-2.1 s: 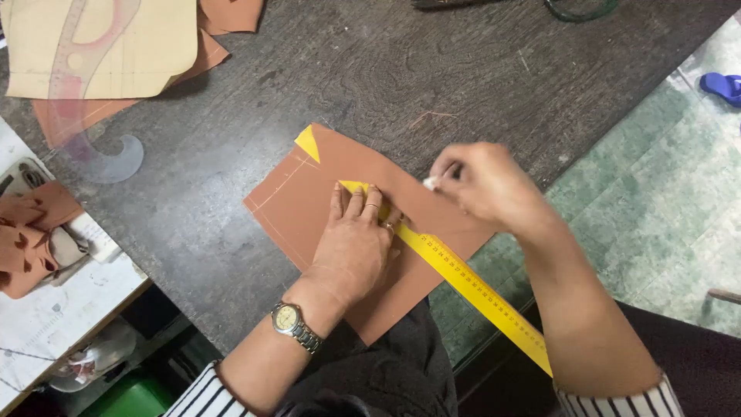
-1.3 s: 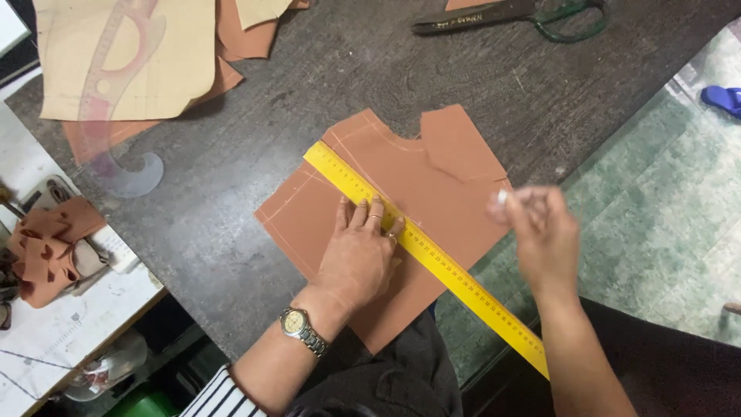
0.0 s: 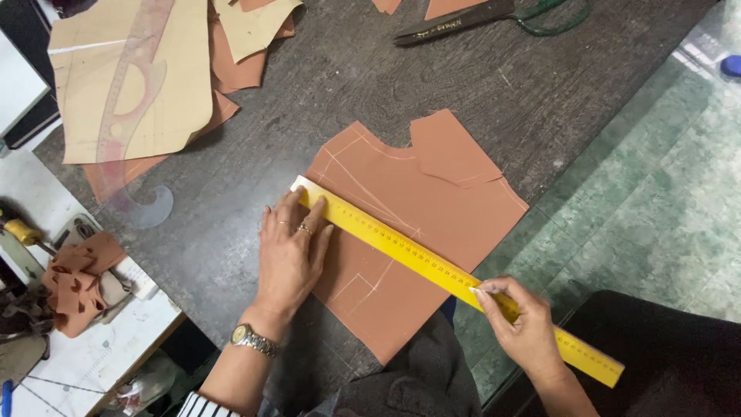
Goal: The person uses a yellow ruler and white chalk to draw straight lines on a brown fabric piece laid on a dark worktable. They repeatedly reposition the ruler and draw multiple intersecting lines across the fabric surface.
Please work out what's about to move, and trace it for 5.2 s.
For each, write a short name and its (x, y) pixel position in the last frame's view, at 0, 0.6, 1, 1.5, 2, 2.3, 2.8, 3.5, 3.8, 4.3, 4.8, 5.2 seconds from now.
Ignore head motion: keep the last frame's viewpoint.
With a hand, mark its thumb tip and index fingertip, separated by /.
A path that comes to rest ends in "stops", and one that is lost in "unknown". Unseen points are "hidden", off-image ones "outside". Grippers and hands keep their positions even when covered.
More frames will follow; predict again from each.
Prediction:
yellow ruler: (448, 277) (467, 242) (459, 250) (458, 247) (460, 245) (448, 265) stops
white chalk: (474, 290) (498, 267) (490, 271) (492, 267) (494, 263) (473, 274) (471, 273) stops
left hand: (328, 229)/(321, 199) (336, 228)/(305, 183) (339, 230)/(303, 188) (342, 244)/(305, 201) (348, 243)/(312, 201) (333, 236)/(294, 196) (344, 247)/(307, 203) (338, 232)/(318, 192) (337, 231)/(319, 191) (338, 228)/(319, 190) (353, 237)/(336, 197) (358, 246)/(355, 206)
right hand: (481, 297)/(482, 292) (506, 274)/(507, 271) (497, 277)/(498, 275) (497, 277)/(498, 271) (501, 270)/(503, 268) (480, 278)/(484, 274) (479, 279)/(481, 274) stops

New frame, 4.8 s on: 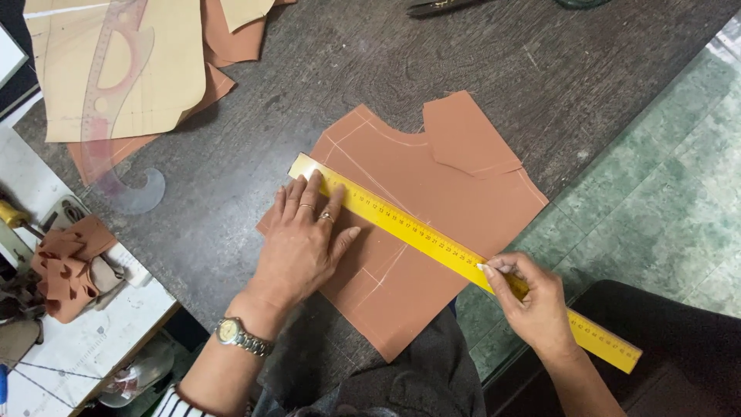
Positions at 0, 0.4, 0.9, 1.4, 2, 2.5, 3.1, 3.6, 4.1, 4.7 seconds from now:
white chalk: (480, 266) (480, 266) (481, 266) (481, 266) (481, 265) (481, 264) (481, 264) (480, 265) (493, 192) (394, 201)
brown fabric piece with chalk lines: (408, 220) (408, 220) (408, 220) (408, 220) (408, 220) (408, 220) (408, 220) (408, 220) (408, 220) (394, 232)
left hand: (358, 231)/(341, 186) (363, 241)/(361, 197) (404, 290)/(406, 249) (403, 292)/(405, 250) (403, 292)/(406, 250) (367, 242)/(357, 199) (351, 230)/(342, 191) (352, 226)/(343, 191) (363, 242)/(353, 202) (367, 253)/(366, 214)
right hand: (489, 273)/(493, 267) (489, 272)/(492, 267) (488, 273)/(491, 267) (490, 273)/(492, 269) (490, 271)/(493, 266) (490, 271)/(492, 266) (490, 270)/(493, 265) (489, 271)/(493, 266) (497, 190)/(507, 192) (392, 199)/(394, 198)

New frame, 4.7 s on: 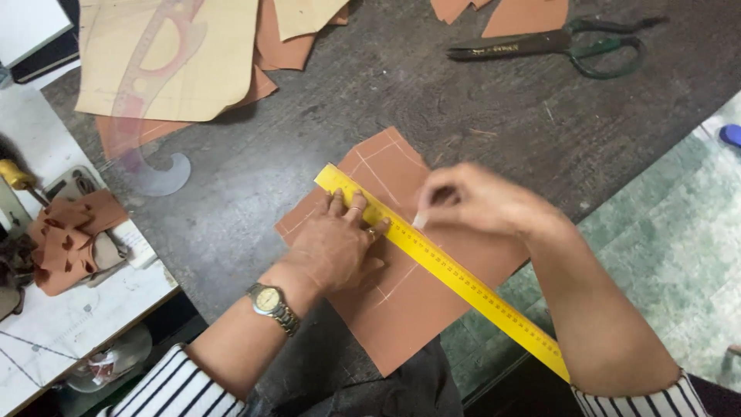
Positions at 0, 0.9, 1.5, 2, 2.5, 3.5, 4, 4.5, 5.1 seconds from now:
yellow ruler: (454, 277) (447, 276) (444, 276) (449, 278) (455, 282) (469, 291) (471, 293) (474, 298) (538, 337)
white chalk: (419, 220) (344, 161) (343, 164) hidden hidden hidden hidden hidden (430, 269)
brown fabric piece with chalk lines: (405, 249) (391, 255) (391, 256) (391, 257) (395, 259) (399, 264) (399, 265) (399, 264) (400, 256)
left hand: (382, 266)/(384, 229) (381, 268)/(385, 228) (383, 268)/(390, 227) (384, 267)/(392, 227) (382, 280)/(387, 240) (403, 255)/(382, 228) (391, 263)/(372, 235) (389, 266)/(369, 237) (396, 259)/(379, 234)
right hand: (418, 218)/(418, 218) (354, 162)/(347, 157) (353, 169)/(346, 166) (395, 189)/(385, 194) (414, 203)/(407, 207) (446, 228)/(443, 235) (432, 217)/(428, 225) (467, 250)/(466, 255) (438, 269)/(437, 265)

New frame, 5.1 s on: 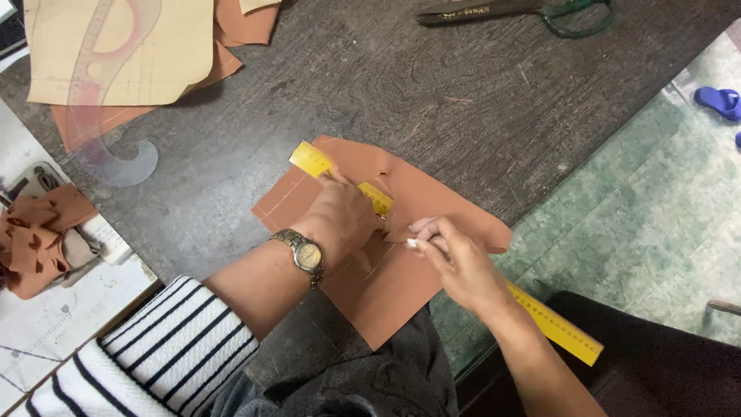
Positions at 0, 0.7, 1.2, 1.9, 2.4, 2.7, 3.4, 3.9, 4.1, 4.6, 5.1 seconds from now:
yellow ruler: (521, 301) (439, 248) (440, 254) (359, 300) (303, 320) (293, 340) (295, 353) (294, 354) (293, 355) (293, 352) (296, 350)
white chalk: (412, 243) (492, 230) (476, 282) (418, 307) (393, 253) (441, 241) (449, 239) (443, 238) stops
brown fabric piece with chalk lines: (384, 235) (387, 217) stops
left hand: (378, 236)/(361, 213) (369, 262)/(396, 215) (373, 278)/(408, 219) (301, 296)/(323, 270) (305, 341)/(286, 307) (286, 343)/(276, 341) (285, 349)/(277, 361) (283, 347)/(274, 361) (284, 346)/(274, 362) (282, 344)/(266, 355) (408, 290)/(405, 257)
right hand: (420, 243)/(419, 239) (495, 239)/(498, 226) (481, 283)/(482, 285) (424, 307)/(425, 310) (397, 251)/(404, 254) (444, 243)/(437, 234) (452, 240)/(446, 233) (448, 237)/(440, 231) (447, 237)/(440, 231) (446, 233)/(440, 229) (445, 231)/(441, 230)

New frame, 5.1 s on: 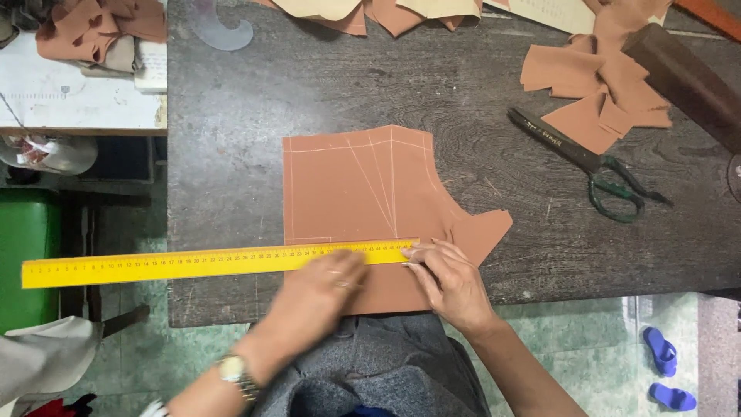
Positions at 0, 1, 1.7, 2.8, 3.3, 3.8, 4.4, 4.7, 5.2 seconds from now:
white chalk: (406, 265) (401, 157) (386, 215) hidden (402, 227) (452, 186) (427, 235) (441, 244) (430, 248)
brown fabric piece with chalk lines: (373, 224) (373, 227) (368, 229) (364, 245) (364, 245) (375, 234) stops
left hand: (347, 289)/(365, 262) (385, 289)/(391, 276) (386, 291)/(392, 276) (389, 292)/(391, 290) (389, 290)/(389, 289) (384, 292)/(393, 273) (363, 293)/(393, 262) (205, 246)/(186, 228) (169, 249)/(141, 268)
right hand: (411, 265)/(409, 262) (401, 161)/(405, 160) (386, 213)/(392, 214) (400, 224)/(404, 223) (408, 223)/(412, 226) (459, 183)/(461, 184) (427, 240)/(429, 233) (445, 247)/(446, 240) (435, 251)/(439, 246)

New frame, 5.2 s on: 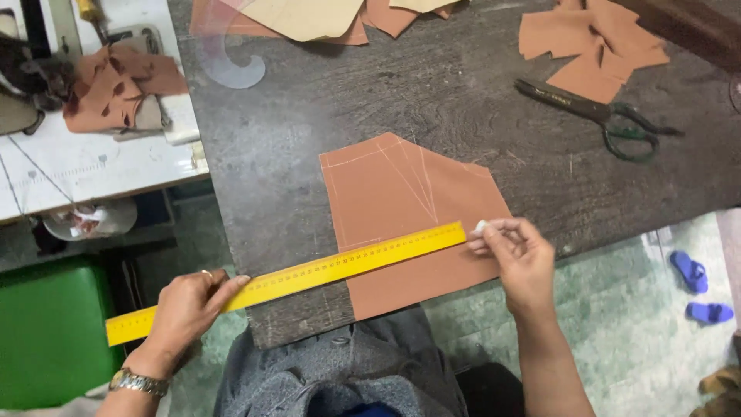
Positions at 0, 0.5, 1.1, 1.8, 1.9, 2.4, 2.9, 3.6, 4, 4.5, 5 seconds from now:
yellow ruler: (293, 279) (219, 132) (267, 300) (279, 251) (280, 251) (282, 251) (281, 253) stops
white chalk: (480, 227) (305, 288) (358, 312) (484, 284) (484, 284) (484, 282) (481, 287) (471, 291) hidden hidden hidden
left hand: (243, 281)/(222, 304) (299, 231)/(294, 222) (337, 333)/(348, 306) (350, 253)/(359, 235) stops
right hand: (487, 229)/(488, 224) (311, 285)/(310, 284) (361, 314)/(363, 314) (486, 286)/(492, 285) (484, 285)/(490, 284) (484, 285)/(489, 284) (481, 290)/(488, 291) (470, 294)/(478, 293) (460, 286)/(467, 284) stops

